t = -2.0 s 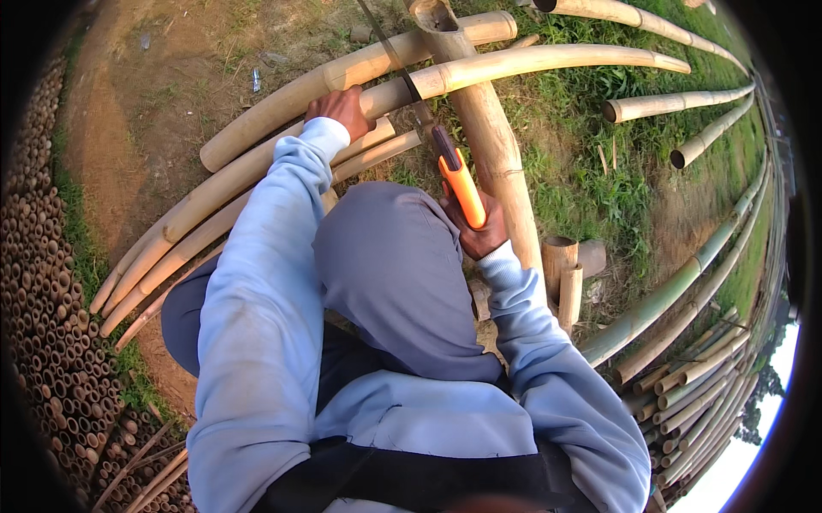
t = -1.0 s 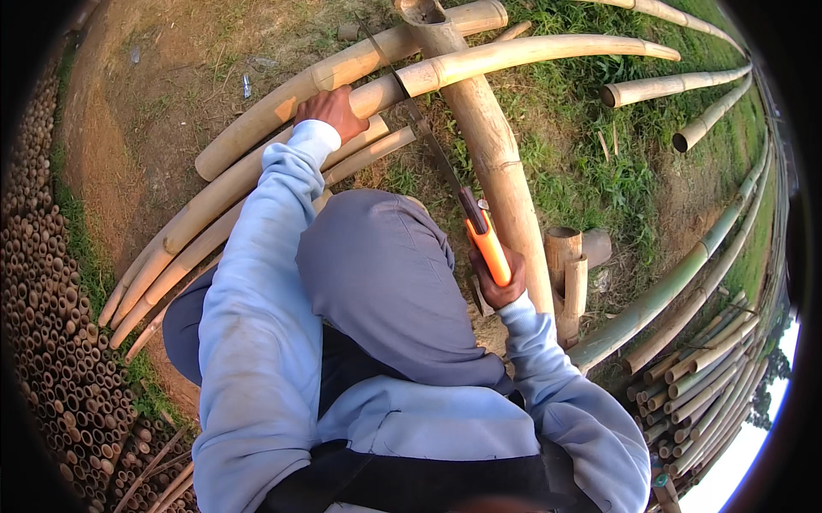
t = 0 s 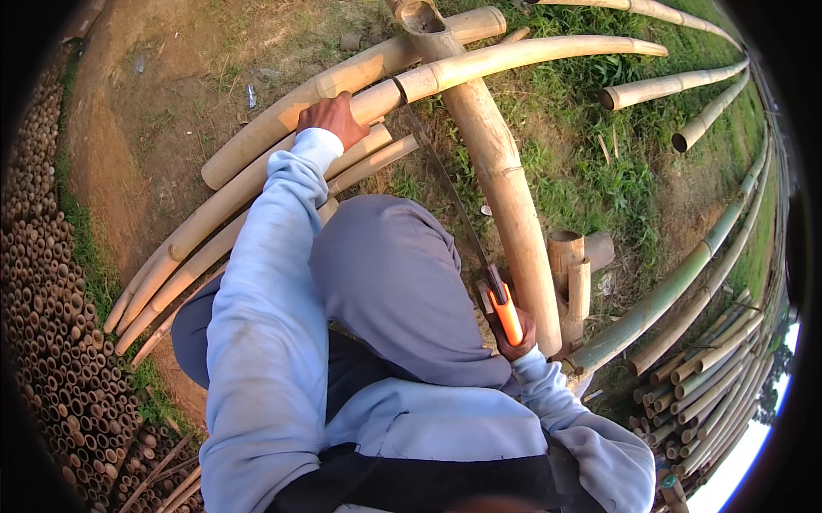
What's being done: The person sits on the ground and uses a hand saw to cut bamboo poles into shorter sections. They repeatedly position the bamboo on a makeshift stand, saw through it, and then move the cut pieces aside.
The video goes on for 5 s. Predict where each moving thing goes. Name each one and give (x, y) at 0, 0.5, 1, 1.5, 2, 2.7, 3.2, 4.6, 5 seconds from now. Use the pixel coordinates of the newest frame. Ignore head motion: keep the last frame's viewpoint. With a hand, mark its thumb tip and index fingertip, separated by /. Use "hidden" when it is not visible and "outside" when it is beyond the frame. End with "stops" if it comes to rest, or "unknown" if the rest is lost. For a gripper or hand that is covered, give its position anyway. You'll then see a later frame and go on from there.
hand saw with orange handle: (479, 250) (457, 197) (449, 177) (423, 125) (579, 217) (595, 226) (541, 160) (540, 168) (540, 168)
tan bamboo section: (234, 198) (230, 191) (234, 197) (239, 203) (242, 186) (283, 169) stops
pale bamboo length: (546, 49) (544, 41) (542, 47) (531, 17) (531, 17) (531, 17) (531, 17) (532, 18) (612, 102)
left hand: (361, 127)/(343, 109) (355, 120)/(336, 102) (360, 128)/(341, 103) (365, 144)/(349, 117) (350, 125)/(336, 104) (223, 116)/(212, 72) (235, 338)/(217, 280) (227, 343)/(205, 309) (213, 323)/(196, 285)
right hand: (488, 315)/(490, 304) (470, 267)/(473, 259) (467, 248)/(472, 243) (443, 201)/(450, 196) (562, 289)/(566, 277) (572, 251)/(579, 254) (492, 184)/(515, 164) (478, 14)/(492, 34) (562, 118)/(561, 126)

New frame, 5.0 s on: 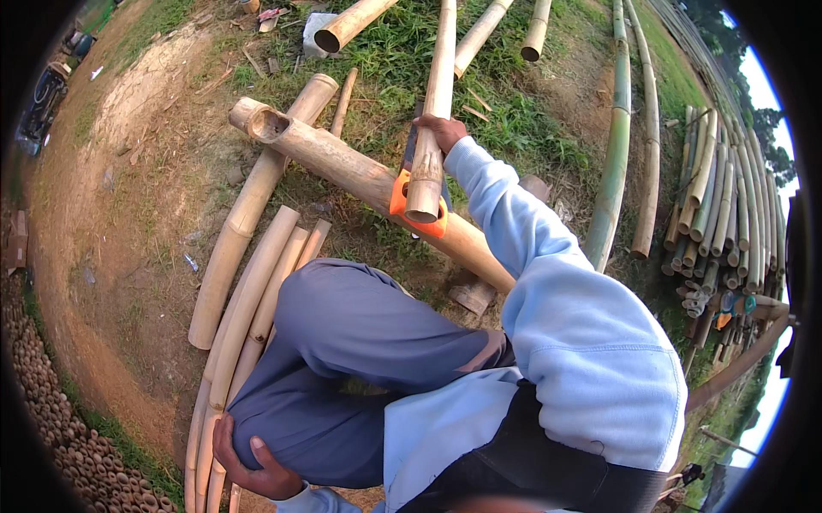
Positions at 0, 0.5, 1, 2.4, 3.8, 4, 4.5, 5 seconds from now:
pale bamboo length: (441, 77) (586, 128) (656, 240) hidden hidden hidden hidden hidden
long greenish-tan bamboo pole: (491, 18) (491, 18) (491, 18) (491, 18) (491, 18) (491, 18) (477, 5) outside
left hand: (250, 438)/(225, 418) (212, 375)/(206, 371) (228, 330)/(223, 320) (245, 388)/(238, 370) (210, 406)/(219, 383) (226, 373)/(233, 373) (271, 385)/(274, 391) (241, 363)/(246, 367)
right hand: (416, 121)/(423, 126) (560, 211)/(561, 199) (609, 289)/(620, 287) (575, 241)/(594, 214) (475, 148)/(475, 139) (464, 102)/(473, 106) (454, 77)/(460, 64) (445, 27)/(445, 36)

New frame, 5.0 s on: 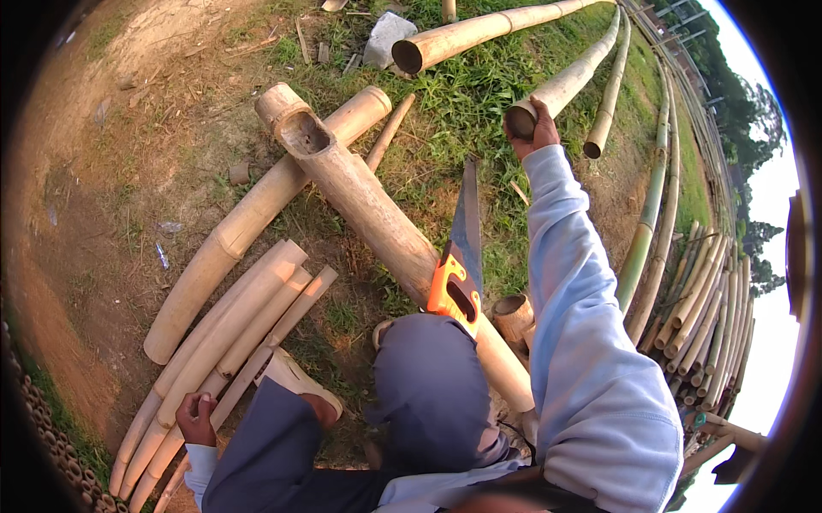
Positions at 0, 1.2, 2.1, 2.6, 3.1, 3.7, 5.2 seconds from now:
long greenish-tan bamboo pole: (584, 67) hidden (729, 248) (743, 368) (538, 250) (492, 222) (480, 357)
left hand: (203, 395)/(207, 399) (246, 375)/(188, 318) (255, 325)/(215, 278) (221, 365)/(186, 328) (156, 474)/(127, 462) (160, 462)/(143, 448) (243, 370)/(208, 325)
right hand: (537, 97)/(528, 104) (190, 362)/(183, 351) (378, 452)/(353, 391) (414, 387)/(429, 320) (471, 377)/(511, 311) (482, 375)/(511, 313) (500, 425)/(535, 386)

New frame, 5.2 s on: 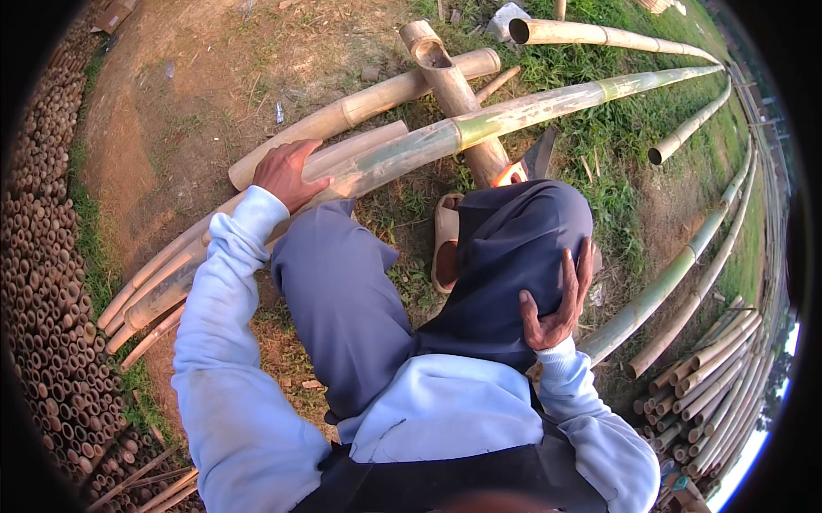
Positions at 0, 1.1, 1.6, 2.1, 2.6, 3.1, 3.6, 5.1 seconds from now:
long greenish-tan bamboo pole: (527, 110) (463, 132) (408, 114) (496, 90) (424, 82) (446, 80) (446, 80) (397, 103)
thin bamboo stick: (164, 327) (164, 327) (164, 327) (164, 327) (164, 327) (265, 218) (218, 275) (156, 303)
left hand: (326, 182)/(316, 140) (372, 193)/(357, 163) (249, 212)/(239, 172) (179, 277)/(169, 239) (258, 207)/(233, 158) (314, 205)/(307, 179) (314, 218)/(315, 213) (262, 220)/(234, 207)

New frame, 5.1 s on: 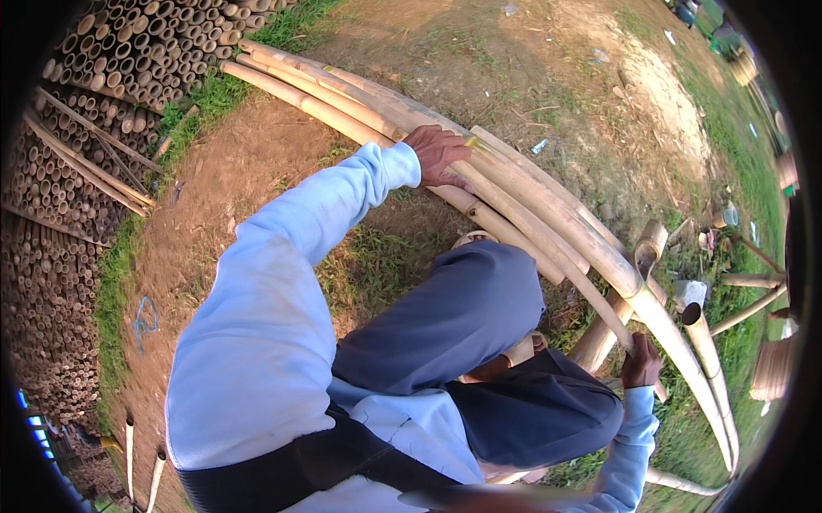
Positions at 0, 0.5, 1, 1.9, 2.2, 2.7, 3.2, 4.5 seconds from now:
hand saw with orange handle: (605, 383) (605, 383) (605, 383) (605, 383) (605, 383) (605, 383) (605, 383) (595, 366)
long greenish-tan bamboo pole: (623, 276) (624, 270) (621, 262) (616, 268) (609, 265) (605, 260) (656, 320) (660, 328)
thin bamboo stick: (495, 196) (494, 177) (502, 171) (479, 173) (462, 165) (416, 135) (475, 151) (494, 153)
left hand: (466, 192)/(460, 156) (459, 164)/(452, 135) (455, 151)/(453, 123) (554, 241)/(564, 222) (542, 237)/(554, 218) (476, 189)/(500, 165) (469, 189)/(510, 147) (498, 203)/(525, 160)
right hand: (632, 344)/(634, 338) (620, 311)/(631, 293) (618, 289)/(631, 266) (606, 294)/(622, 252) (600, 288)/(613, 248) (544, 243)/(556, 191) (614, 405)/(634, 405) (557, 415)/(564, 408)

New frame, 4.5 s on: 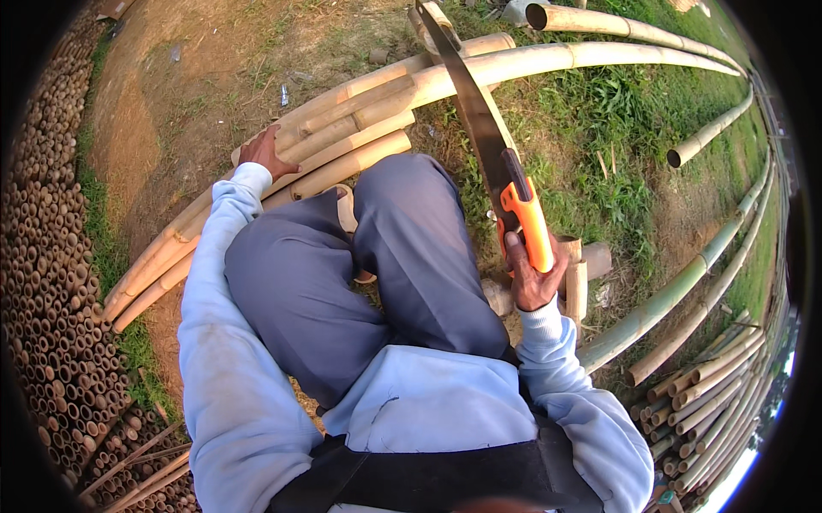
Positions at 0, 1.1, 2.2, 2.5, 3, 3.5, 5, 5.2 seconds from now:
hand saw with orange handle: (498, 160) (441, 118) (442, 100) (444, 100) (440, 105) (446, 124) (466, 167) (442, 107)
long greenish-tan bamboo pole: (507, 63) (488, 65) (484, 65) (461, 72) (471, 71) (474, 66) (474, 71) (478, 63)
thin bamboo stick: (257, 151) (258, 157) (255, 153) (247, 150) (276, 129) stops
left hand: (298, 170)/(275, 124) (293, 170)/(277, 136) (301, 170)/(282, 136) (280, 130)/(265, 114) (310, 165)/(289, 134) stops
right hand: (512, 239)/(515, 224) (455, 184)/(464, 195) (451, 163)/(454, 165) (453, 171)/(456, 168) (452, 176)/(455, 174) (460, 201)/(468, 208) (474, 238)/(478, 241) (458, 196)/(463, 199)

